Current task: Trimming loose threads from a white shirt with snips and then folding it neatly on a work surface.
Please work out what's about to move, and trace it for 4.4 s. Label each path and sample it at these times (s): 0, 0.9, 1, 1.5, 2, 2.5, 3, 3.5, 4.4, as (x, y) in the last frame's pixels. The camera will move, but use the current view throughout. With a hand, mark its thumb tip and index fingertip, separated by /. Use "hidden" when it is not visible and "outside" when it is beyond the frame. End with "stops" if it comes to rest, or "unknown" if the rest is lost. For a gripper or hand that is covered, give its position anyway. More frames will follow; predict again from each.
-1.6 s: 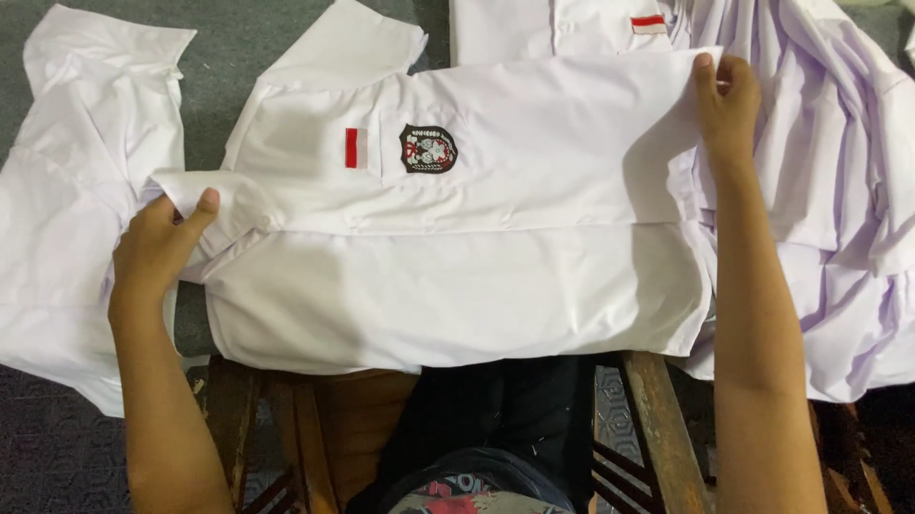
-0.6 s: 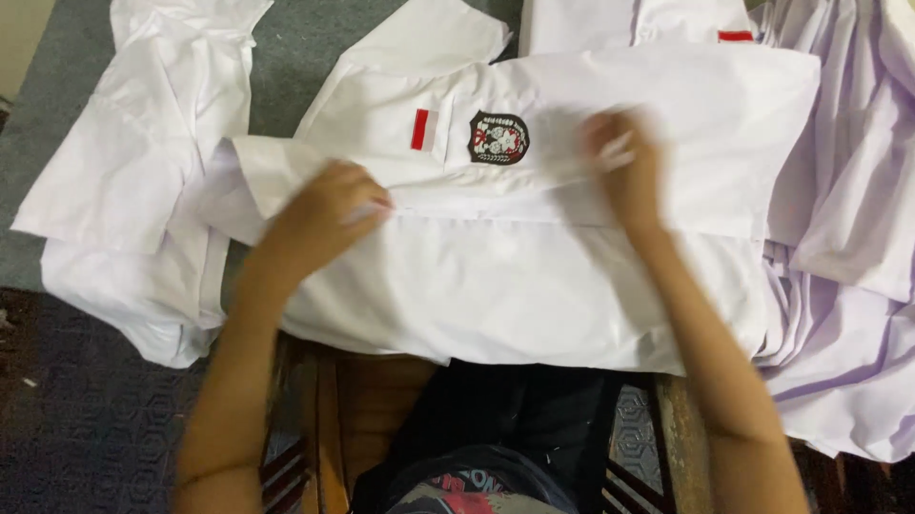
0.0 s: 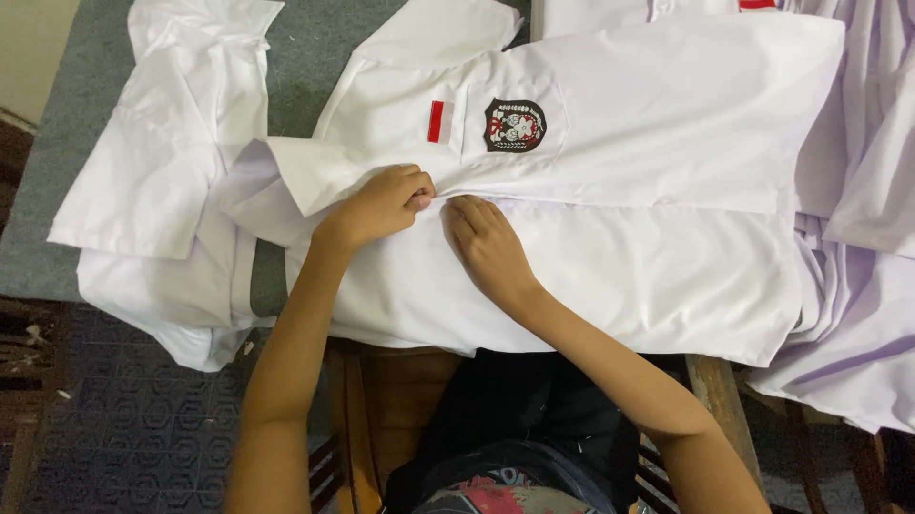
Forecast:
left hand: (431, 200)/(418, 205) (421, 171)/(416, 186) (419, 172)/(416, 187) (417, 177)/(414, 191) (421, 184)/(423, 195) (418, 179)/(423, 188) (421, 184)/(422, 186) (429, 202)/(423, 189) (422, 202)/(421, 205)
right hand: (451, 228)/(447, 217) (425, 209)/(433, 204) (426, 209)/(433, 206) (426, 201)/(433, 203) (427, 202)/(434, 203) (429, 198)/(433, 201) (431, 195)/(436, 201) (427, 197)/(441, 187) (434, 204)/(439, 200)

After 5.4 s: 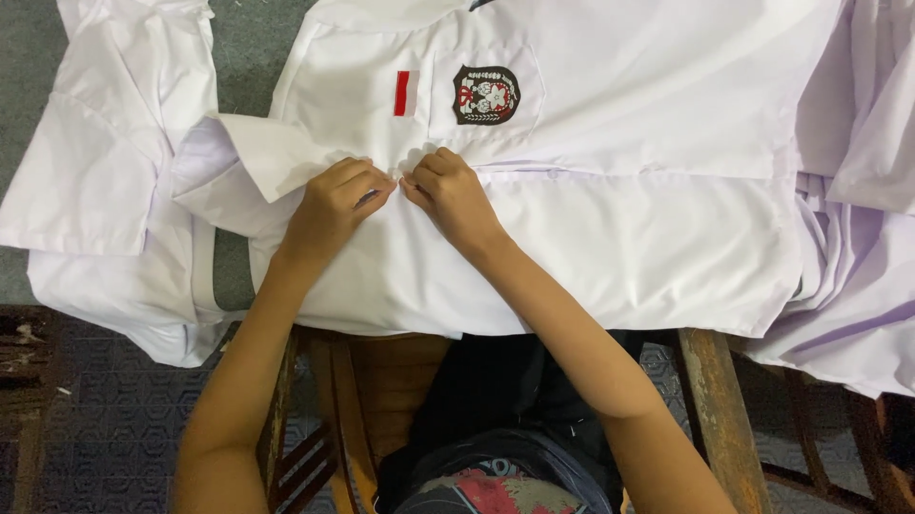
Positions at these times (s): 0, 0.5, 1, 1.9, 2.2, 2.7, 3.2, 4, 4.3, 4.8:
left hand: (393, 185)/(387, 190) (381, 177)/(378, 172) (354, 163)/(363, 148) (323, 165)/(309, 131) (326, 166)/(308, 132) (328, 166)/(307, 127) (330, 168)/(310, 130) (418, 196)/(407, 138) (404, 153)/(404, 121) (418, 221)/(411, 184)
right hand: (401, 180)/(414, 187) (392, 182)/(401, 185) (407, 190)/(399, 183) (485, 193)/(471, 173) (552, 186)/(542, 172) (684, 196)/(679, 153) (720, 185)/(798, 143) (789, 206)/(819, 211) (771, 225)/(805, 246) (776, 310)/(797, 301)

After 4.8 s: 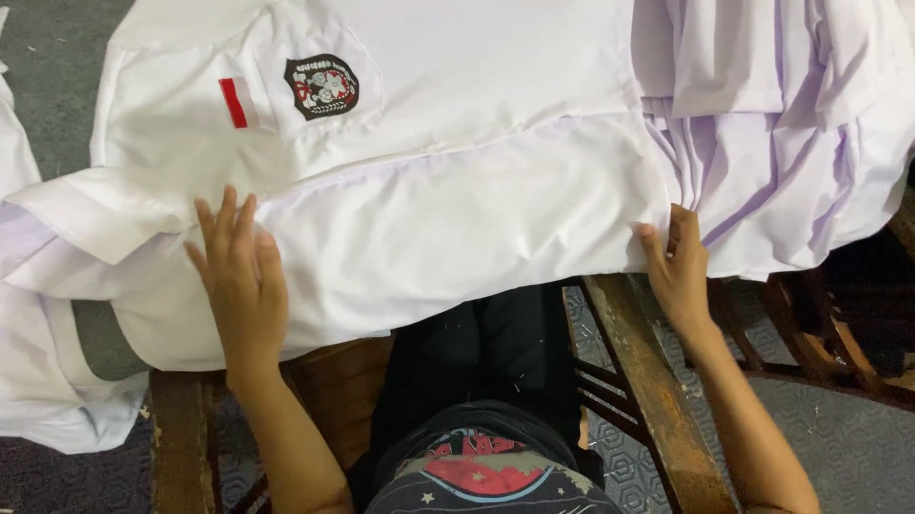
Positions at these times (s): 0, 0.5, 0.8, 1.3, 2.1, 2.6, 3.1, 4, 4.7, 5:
left hand: (267, 233)/(254, 196) (278, 248)/(254, 208) (279, 254)/(257, 210) (323, 250)/(308, 208) (321, 249)/(306, 207) (322, 250)/(308, 206) (325, 248)/(311, 202) (327, 170)/(326, 175) stops
right hand: (647, 228)/(664, 215) (646, 229)/(672, 214) (692, 225)/(694, 221) (384, 314)/(353, 279) (404, 309)/(363, 265) (453, 346)/(364, 272) (591, 166)/(603, 121) (342, 187)/(343, 177) (350, 185)/(352, 180) (342, 189)/(352, 181)

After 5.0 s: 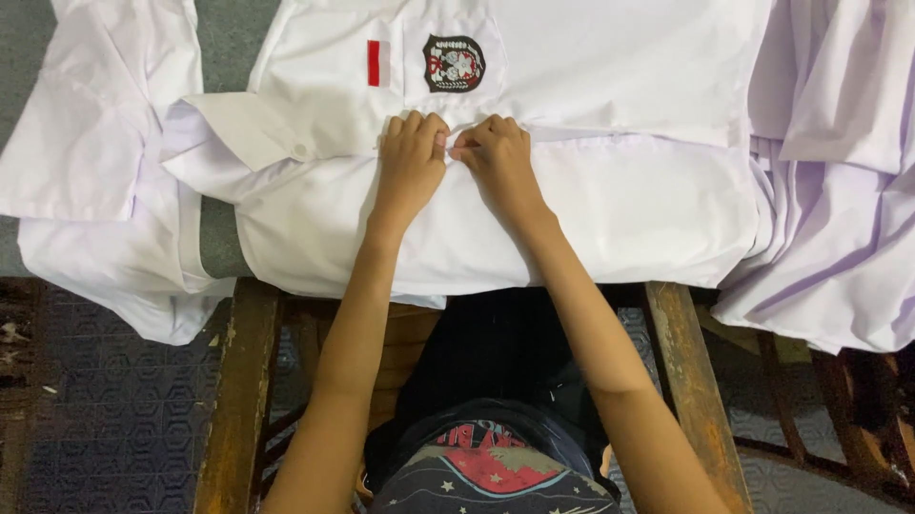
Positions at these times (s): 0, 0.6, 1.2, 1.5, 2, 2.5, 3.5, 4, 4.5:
right hand: (451, 154)/(461, 149) (454, 153)/(461, 152) (449, 154)/(460, 151) (447, 152)/(458, 149) (445, 150)/(456, 146) (444, 153)/(457, 146) (452, 132)/(457, 137) (451, 136)/(468, 128) (455, 138)/(464, 141)

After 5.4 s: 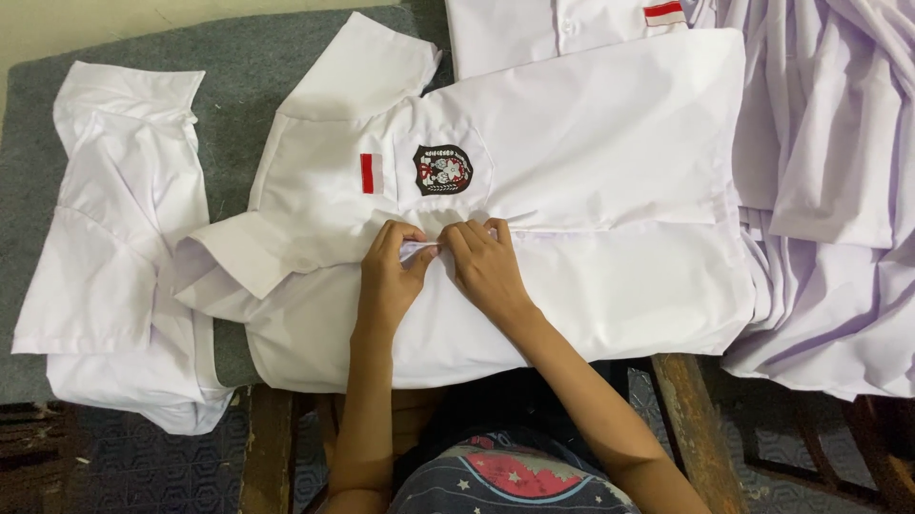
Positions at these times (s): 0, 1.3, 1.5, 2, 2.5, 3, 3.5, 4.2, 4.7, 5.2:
left hand: (435, 248)/(421, 242) (331, 253)/(324, 225) (331, 253)/(323, 223) (334, 254)/(317, 222) (332, 252)/(315, 221) (331, 252)/(314, 221) (454, 261)/(462, 241) (510, 228)/(512, 232) (520, 232)/(516, 235) (514, 220)/(512, 229)
right hand: (451, 241)/(444, 246) (740, 203)/(758, 200) (719, 202)/(732, 198) (733, 192)/(748, 194) (722, 227)/(720, 224) (736, 233)/(729, 229) (642, 240)/(638, 216) (557, 260)/(527, 265) (569, 247)/(535, 237) (525, 238)/(528, 236)

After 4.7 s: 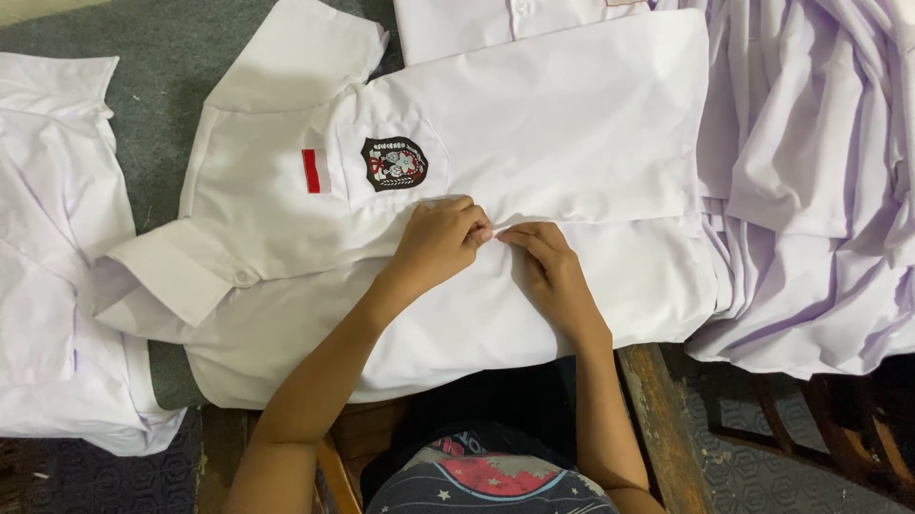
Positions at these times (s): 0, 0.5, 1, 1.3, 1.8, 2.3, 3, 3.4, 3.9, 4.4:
left hand: (485, 233)/(481, 235) (478, 220)/(477, 229) (477, 215)/(475, 227) (477, 213)/(476, 224) (476, 214)/(476, 226) (479, 220)/(477, 227) (484, 234)/(482, 229) (482, 236)/(479, 230) stops
right hand: (534, 251)/(500, 242) (489, 241)/(493, 238) stops

